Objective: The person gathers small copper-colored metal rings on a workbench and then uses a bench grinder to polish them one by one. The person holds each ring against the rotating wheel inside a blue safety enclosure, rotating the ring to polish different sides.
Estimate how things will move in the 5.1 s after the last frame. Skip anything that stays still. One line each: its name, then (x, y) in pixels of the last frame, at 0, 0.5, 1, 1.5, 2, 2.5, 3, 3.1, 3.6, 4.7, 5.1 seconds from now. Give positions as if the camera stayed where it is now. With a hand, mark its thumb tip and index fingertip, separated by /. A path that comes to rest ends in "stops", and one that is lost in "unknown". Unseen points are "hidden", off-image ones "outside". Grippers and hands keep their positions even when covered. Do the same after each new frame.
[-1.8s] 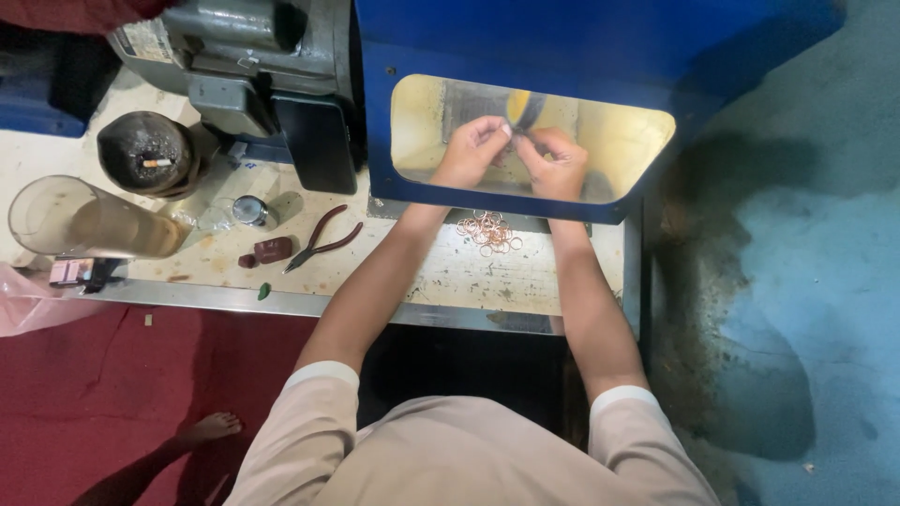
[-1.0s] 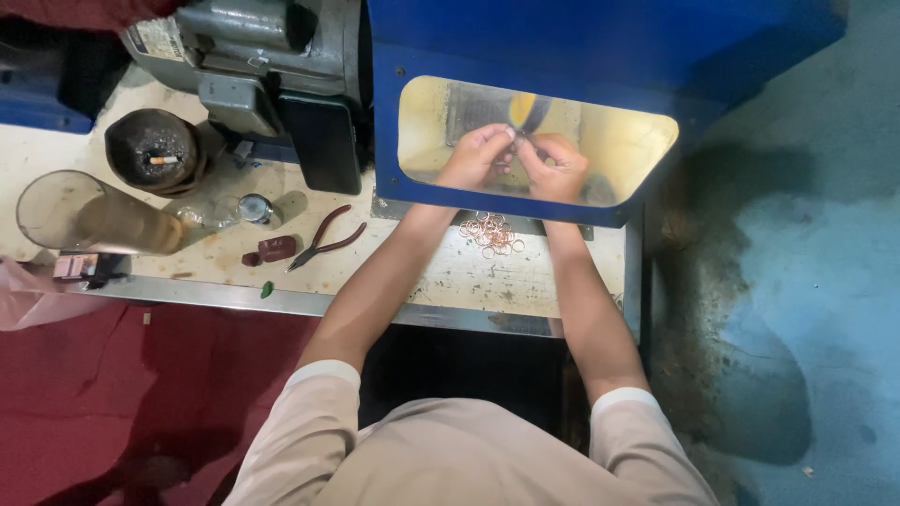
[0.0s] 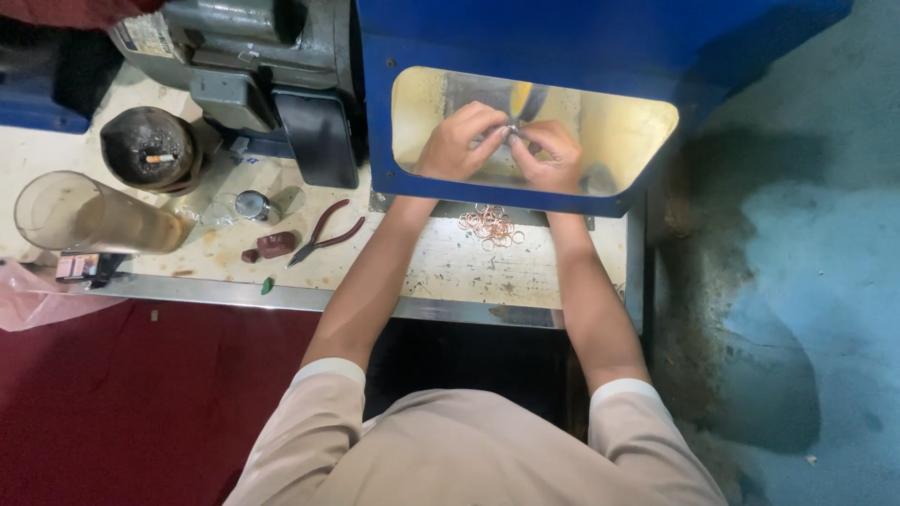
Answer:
small copper-colored metal ring: (512, 129) (514, 123) (512, 122) (446, 222) (489, 257) (485, 255) (447, 226) (479, 177) (504, 131) (512, 125) (505, 123)
left hand: (504, 130)/(513, 122) (512, 119)/(516, 117) (512, 121)/(515, 122) (453, 91)/(461, 92) (464, 95)/(472, 96) (465, 97)/(471, 98) (478, 104)/(483, 108) (488, 117)/(493, 121) (502, 131)/(504, 121) (508, 119)/(512, 115) (503, 122)/(503, 112)
right hand: (508, 134)/(510, 132) (516, 127)/(518, 125) (515, 125)/(513, 128) (447, 226)/(447, 232) (489, 254)/(478, 260) (486, 255)/(482, 257) (453, 232)/(464, 232) (477, 180)/(474, 188) (504, 138)/(512, 130) (515, 126)/(518, 127) (505, 128)/(510, 128)

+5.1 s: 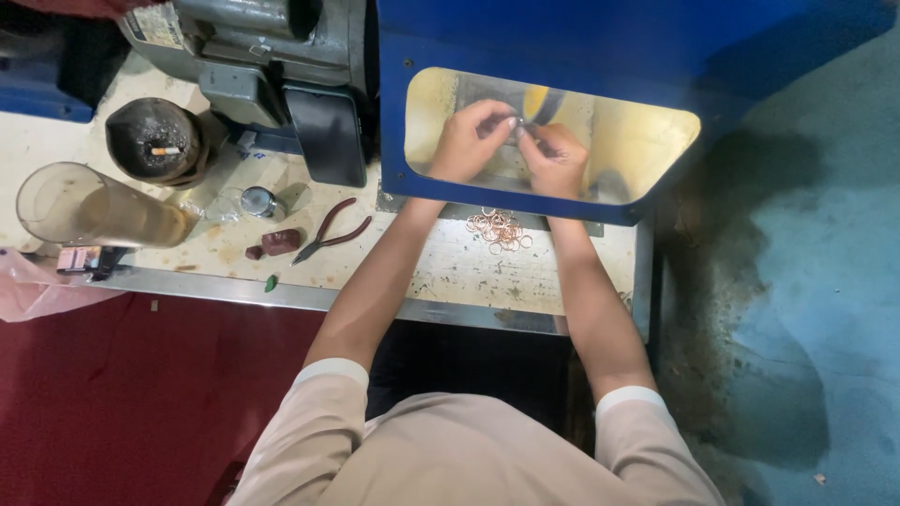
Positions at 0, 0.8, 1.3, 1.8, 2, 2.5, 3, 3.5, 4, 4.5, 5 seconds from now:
small copper-colored metal ring: (517, 122) (525, 124) (523, 126) (521, 129) (525, 124) (520, 123) (517, 132) (518, 125) (518, 123) (475, 216) (469, 220)
left hand: (515, 122)/(515, 111) (523, 120)/(524, 115) (523, 122)/(525, 121) (516, 129)/(516, 124) (525, 126)/(526, 125) (519, 118)/(523, 117) (516, 128)/(518, 130) (522, 126)/(522, 118) (522, 121)/(522, 117) (475, 90)/(479, 94) (481, 94)/(488, 97)
right hand: (517, 128)/(522, 128) (529, 127)/(530, 128) (528, 128)/(528, 129) (523, 135)/(526, 132) (523, 131)/(525, 132) (524, 125)/(526, 125) (513, 137)/(517, 134) (516, 130)/(522, 128) (514, 127)/(523, 126) (473, 213)/(473, 213) (467, 218)/(467, 228)

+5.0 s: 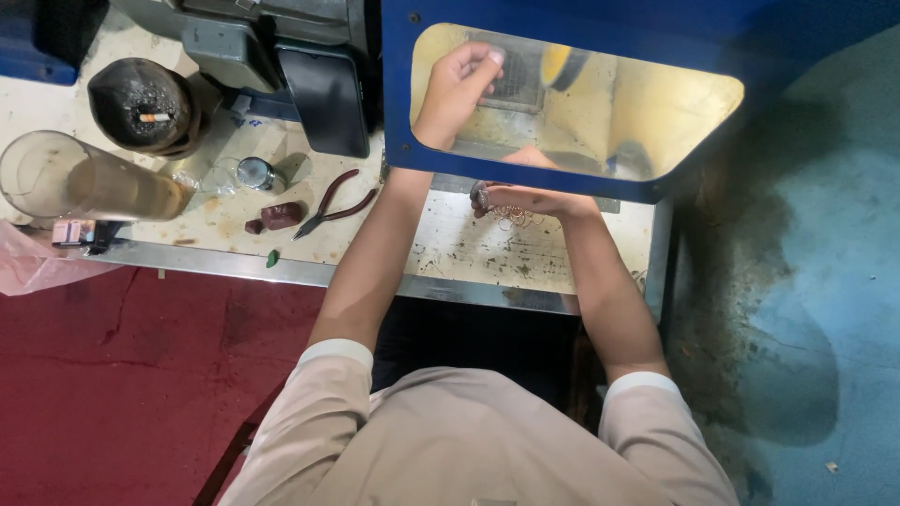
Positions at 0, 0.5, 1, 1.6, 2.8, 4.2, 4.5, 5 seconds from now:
small copper-colored metal ring: (481, 198) (541, 103) (540, 100) stops
left hand: (497, 57)/(504, 60) (534, 108)/(538, 98) (532, 97)/(535, 98) (537, 90)/(541, 95) stops
right hand: (480, 196)/(479, 206) (549, 96)/(548, 99) (540, 103)/(541, 99) (545, 95)/(540, 102) (545, 96)/(543, 102) (544, 88)/(542, 103) (536, 88)/(539, 101) (535, 90)/(539, 101)

